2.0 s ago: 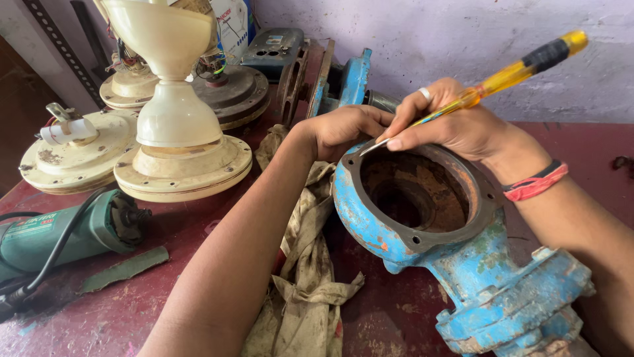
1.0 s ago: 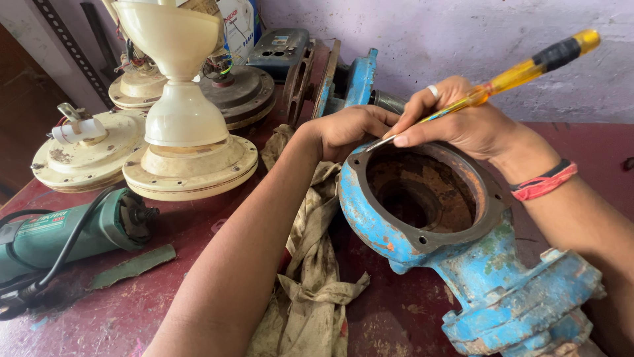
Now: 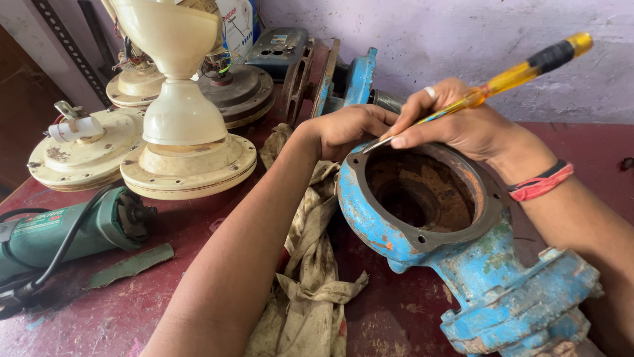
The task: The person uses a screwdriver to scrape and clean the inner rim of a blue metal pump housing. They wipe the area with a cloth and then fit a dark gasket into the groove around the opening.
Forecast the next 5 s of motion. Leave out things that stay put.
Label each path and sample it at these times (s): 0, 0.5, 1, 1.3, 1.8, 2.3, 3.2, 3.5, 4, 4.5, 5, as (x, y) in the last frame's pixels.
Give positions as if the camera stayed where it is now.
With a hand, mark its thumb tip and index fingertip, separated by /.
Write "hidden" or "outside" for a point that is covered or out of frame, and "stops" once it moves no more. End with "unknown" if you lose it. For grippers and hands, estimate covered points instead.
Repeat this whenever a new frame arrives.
yellow screwdriver with black tape: (477, 96) (480, 92) (476, 95) (481, 94) (468, 97) (471, 94) (472, 97) (476, 93) (463, 100) (473, 95) (462, 103)
right hand: (403, 141)/(399, 134) (401, 140)/(398, 132) (399, 142)/(396, 135) (402, 140)/(399, 130) (398, 144)/(393, 136) (400, 145)/(393, 137) (396, 143)/(392, 135) (397, 140)/(393, 132) (394, 147)/(388, 139) (392, 142)/(389, 134) (390, 145)/(386, 138)

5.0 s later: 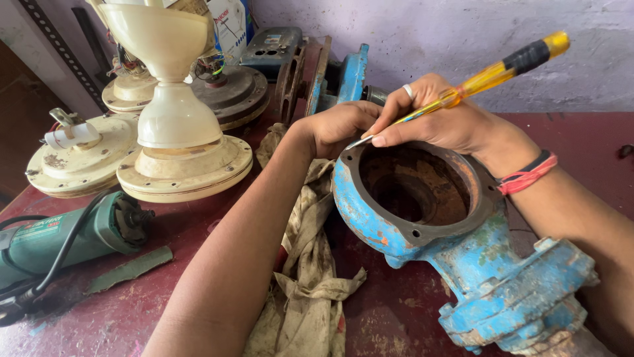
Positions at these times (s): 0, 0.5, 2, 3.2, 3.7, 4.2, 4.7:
yellow screwdriver with black tape: (453, 97) (458, 97) (459, 100) (452, 99) (453, 99) (442, 106) (452, 98)
right hand: (383, 141)/(378, 135) (379, 156)/(378, 148) (378, 155)/(376, 148) (375, 151)/(372, 143) (375, 150)/(373, 145) (369, 162)/(367, 156) (375, 150)/(370, 142)

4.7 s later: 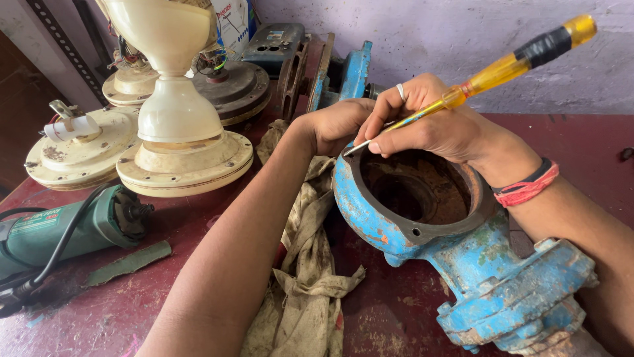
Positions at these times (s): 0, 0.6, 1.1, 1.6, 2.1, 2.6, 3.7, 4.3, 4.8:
yellow screwdriver with black tape: (457, 96) (447, 76) (447, 77) (446, 83) (458, 76) (464, 79) (468, 66) (462, 76) (461, 75)
right hand: (378, 148)/(373, 140) (372, 135)/(370, 131) (370, 136)/(367, 135) (374, 143)/(373, 143) (379, 137)/(383, 140) (382, 130)/(388, 133) (387, 116)/(398, 123) (381, 124)/(391, 131) (378, 125)/(389, 131)

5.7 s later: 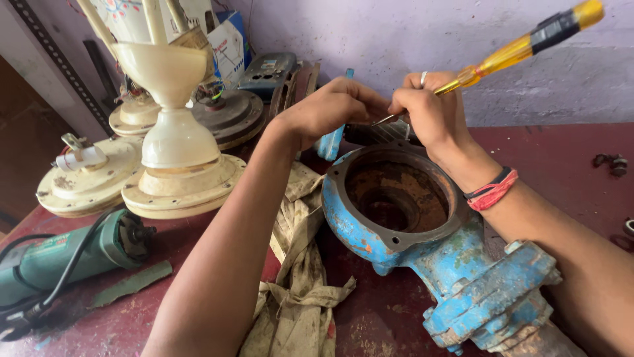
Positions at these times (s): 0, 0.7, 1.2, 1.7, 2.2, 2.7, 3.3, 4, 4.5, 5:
yellow screwdriver with black tape: (472, 75) (421, 77) outside (347, 59) (342, 66) (347, 59) (365, 52) (382, 63) (374, 54) (379, 59)
left hand: (368, 117)/(395, 112) (376, 111)/(382, 108) (368, 46)/(373, 56) (357, 117)/(354, 117) (354, 120)/(356, 117) (356, 115)/(361, 113) (364, 114)/(368, 119) (362, 129)/(368, 133) (365, 119)/(374, 118) (365, 122)/(373, 122)
right hand: (396, 99)/(410, 113) (433, 89)/(428, 106) (433, 118)/(447, 139) (431, 125)/(440, 136) (427, 125)/(437, 135) stops

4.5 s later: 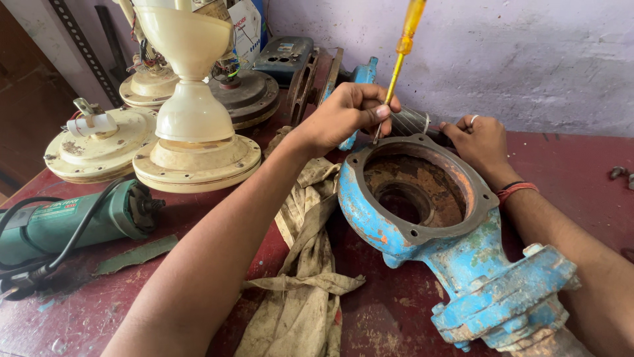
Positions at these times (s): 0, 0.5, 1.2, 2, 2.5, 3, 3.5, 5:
yellow screwdriver with black tape: (404, 46) (409, 51) (408, 55) (472, 90) (475, 89) (469, 90) (473, 88) (486, 85)
left hand: (389, 111)/(397, 110) (387, 114)/(396, 114) (398, 105)/(410, 111) (369, 86)/(409, 114) (389, 104)/(412, 126) (387, 108)/(411, 132) (386, 108)/(409, 133) (386, 106)/(413, 130)
right hand: (444, 125)/(451, 133) (444, 125)/(452, 135) (439, 97)/(425, 108) (439, 116)/(435, 111) (436, 112)/(439, 105) (431, 112)/(436, 108) (432, 111)/(438, 107) (446, 108)/(454, 106)

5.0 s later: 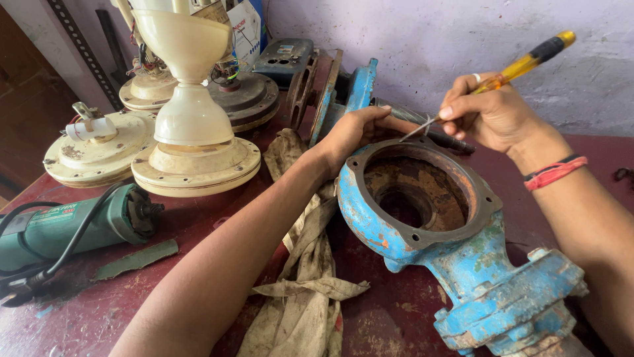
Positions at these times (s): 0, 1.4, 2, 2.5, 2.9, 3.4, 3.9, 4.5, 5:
yellow screwdriver with black tape: (489, 85) (478, 85) (466, 86) (468, 84) (462, 87) (464, 86) (450, 92) (463, 86) (451, 93)
left hand: (386, 107)/(415, 131) (372, 81)/(416, 132) (374, 80)/(410, 138) (372, 81)/(407, 138) (374, 77)/(405, 137) (370, 79)/(404, 138) (370, 78)/(396, 139) (368, 83)/(391, 140) (373, 80)/(388, 143)
right hand: (449, 109)/(456, 107) (435, 108)/(442, 105) (426, 113)/(432, 112) (422, 111)/(429, 110) (421, 112)/(427, 111) (423, 112)/(428, 109) (413, 118)/(418, 116) (416, 115)/(420, 113) (411, 123)/(416, 118)

